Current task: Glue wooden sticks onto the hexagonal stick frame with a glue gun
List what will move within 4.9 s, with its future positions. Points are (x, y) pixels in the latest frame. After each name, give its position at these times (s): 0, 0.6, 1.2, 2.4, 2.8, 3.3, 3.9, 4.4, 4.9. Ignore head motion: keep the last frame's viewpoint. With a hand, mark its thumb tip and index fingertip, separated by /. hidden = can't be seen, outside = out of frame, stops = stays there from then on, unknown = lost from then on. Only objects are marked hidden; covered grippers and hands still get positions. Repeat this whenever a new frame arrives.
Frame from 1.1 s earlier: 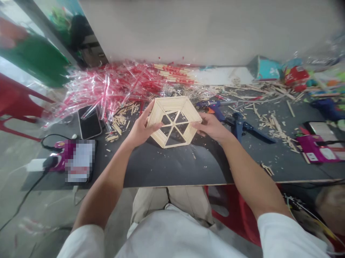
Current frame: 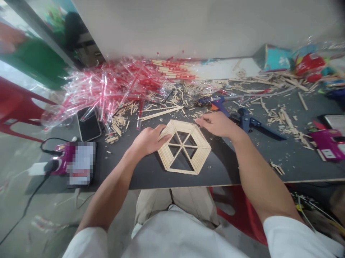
long wooden stick: hidden hidden hidden hidden hidden (184, 120) (179, 132) (179, 131) (182, 131)
left hand: (169, 138)/(165, 128) (163, 133)/(164, 131) (169, 161)/(172, 144) (150, 108)/(152, 111) (151, 107)/(156, 104) (176, 121)/(180, 124) (167, 124)/(166, 125) (167, 126)/(165, 126) (170, 131)/(168, 128)
right hand: (192, 119)/(204, 129) (205, 106)/(208, 113) (206, 108)/(202, 110) (190, 119)/(188, 122) (193, 117)/(190, 119) (189, 121)/(186, 122) (187, 132)/(194, 135) stops

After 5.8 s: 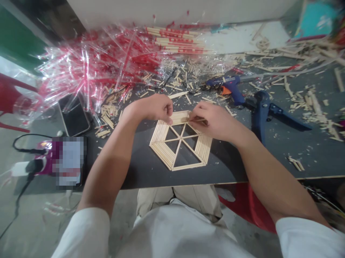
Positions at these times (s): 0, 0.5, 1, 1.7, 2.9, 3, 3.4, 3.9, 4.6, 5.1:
long wooden stick: (186, 123) (185, 123) (199, 123) stops
right hand: (189, 123)/(191, 124) (191, 124)/(191, 124) (189, 124)/(190, 124) (188, 124)/(188, 124) (188, 125)/(187, 123) (187, 125)/(187, 122) (187, 125)/(186, 121) (187, 124)/(186, 118) (187, 123)/(185, 121) (188, 123)/(187, 123)

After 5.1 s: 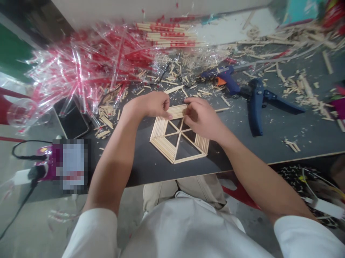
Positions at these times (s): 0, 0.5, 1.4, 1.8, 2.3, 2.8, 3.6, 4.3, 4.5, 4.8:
long wooden stick: (198, 114) (198, 114) (199, 114) (199, 113) (198, 114) (198, 114) (198, 112) (196, 112) (199, 111) (210, 108)
left hand: (170, 119)/(165, 112) (168, 119)/(165, 112) (169, 116)/(167, 114) (176, 118)/(175, 121) (175, 119)/(174, 122) (175, 119)/(174, 123) (175, 118)/(175, 124) (177, 113)/(178, 113) (178, 114)/(178, 113) (174, 113)/(178, 113)
right hand: (187, 117)/(185, 117) (186, 117)/(186, 118) (185, 117)/(184, 118) (182, 117)/(183, 117) (183, 117)/(183, 118) (183, 118)/(183, 119) (183, 117)/(183, 118) (192, 110)/(191, 113) (201, 108)/(199, 107) (244, 111)/(284, 94)

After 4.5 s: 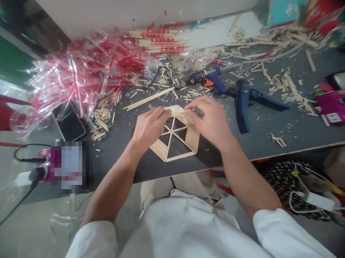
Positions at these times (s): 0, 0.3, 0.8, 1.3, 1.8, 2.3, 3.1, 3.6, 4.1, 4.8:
long wooden stick: (188, 112) (198, 108) (200, 99) (196, 87) (200, 91) stops
dark blue cutting pliers: (247, 95) (247, 95) (255, 101) (212, 120) (192, 122) (190, 123) (190, 124) (188, 123) (187, 123) (186, 122)
right hand: (189, 109)/(188, 108) (231, 111)/(268, 92) (254, 117)/(260, 115) (215, 134)/(217, 135) (192, 134)/(191, 134) (190, 136)/(189, 133) (190, 137)/(187, 133) (190, 137)/(186, 134) (187, 134)/(188, 137) (186, 133)/(192, 140)

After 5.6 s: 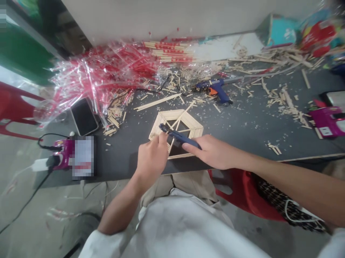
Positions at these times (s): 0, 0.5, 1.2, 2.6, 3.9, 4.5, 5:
long wooden stick: (181, 115) (172, 106) (158, 92) stops
short cut wooden stick piece: hidden (141, 148) (161, 146) (174, 117) stops
dark blue cutting pliers: (178, 137) (158, 149) (249, 115) (250, 110) stops
left hand: (161, 139)/(163, 141) (140, 152)/(143, 153) (162, 149)/(168, 154) (173, 117)/(172, 118) (173, 118)/(170, 122) stops
right hand: (180, 144)/(196, 155) (161, 156)/(176, 162) (242, 126)/(255, 123) (175, 118)/(174, 119) (178, 114)/(176, 117) stops

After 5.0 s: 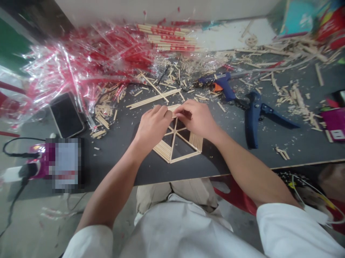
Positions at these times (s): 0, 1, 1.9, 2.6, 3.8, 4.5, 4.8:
short cut wooden stick piece: (174, 115) (174, 116) (160, 101) (155, 101) (165, 108) stops
blue glue gun with orange trigger: (220, 82) (220, 82) (220, 76) (228, 72) (204, 85) stops
left hand: (171, 117)/(168, 122) (167, 117)/(166, 120) (160, 103)/(163, 104) (160, 98)/(156, 101) (168, 111)/(167, 111) stops
right hand: (176, 114)/(174, 116) (179, 111)/(176, 113) (223, 92)/(226, 83) (214, 88)/(225, 83) (197, 101)/(202, 99) (197, 101)/(200, 96) (198, 101)/(201, 95)

